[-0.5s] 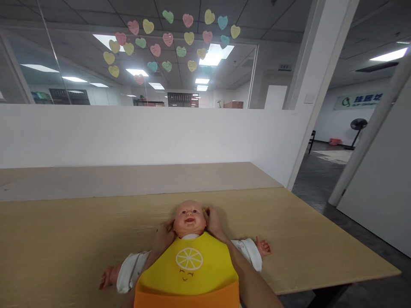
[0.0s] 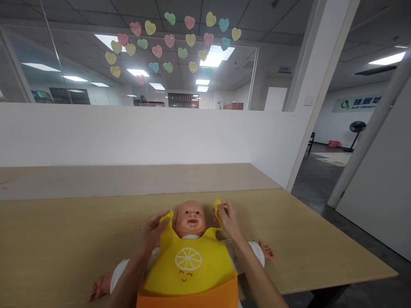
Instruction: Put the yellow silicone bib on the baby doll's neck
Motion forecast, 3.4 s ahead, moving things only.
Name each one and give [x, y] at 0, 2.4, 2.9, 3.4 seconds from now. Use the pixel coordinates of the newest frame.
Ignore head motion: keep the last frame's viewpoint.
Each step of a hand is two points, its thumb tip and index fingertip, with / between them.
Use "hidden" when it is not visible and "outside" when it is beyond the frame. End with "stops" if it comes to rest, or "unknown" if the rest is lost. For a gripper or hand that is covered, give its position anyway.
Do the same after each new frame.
yellow silicone bib with orange pocket: [187, 271] [251, 198] [260, 220] [261, 220]
right hand: [218, 205]/[219, 208] [253, 150]/[256, 149] [288, 202]/[289, 204] [311, 228]/[317, 224]

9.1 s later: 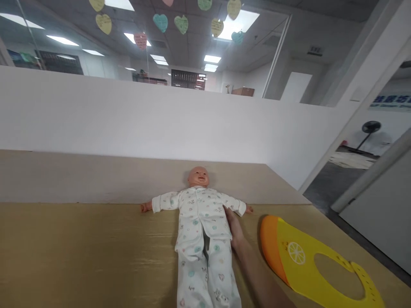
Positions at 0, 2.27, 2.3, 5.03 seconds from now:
baby doll in white pajamas: [203, 221] [205, 238] [204, 238] [204, 226]
right hand: [224, 202]/[216, 203] outside outside unknown

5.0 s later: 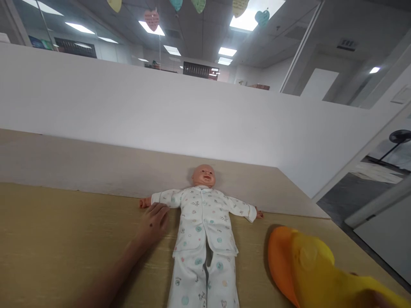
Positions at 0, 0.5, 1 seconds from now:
yellow silicone bib with orange pocket: hidden [273, 285] [216, 234]
left hand: [166, 214]/[170, 214] [188, 287]/[200, 268] [158, 202]/[178, 212]

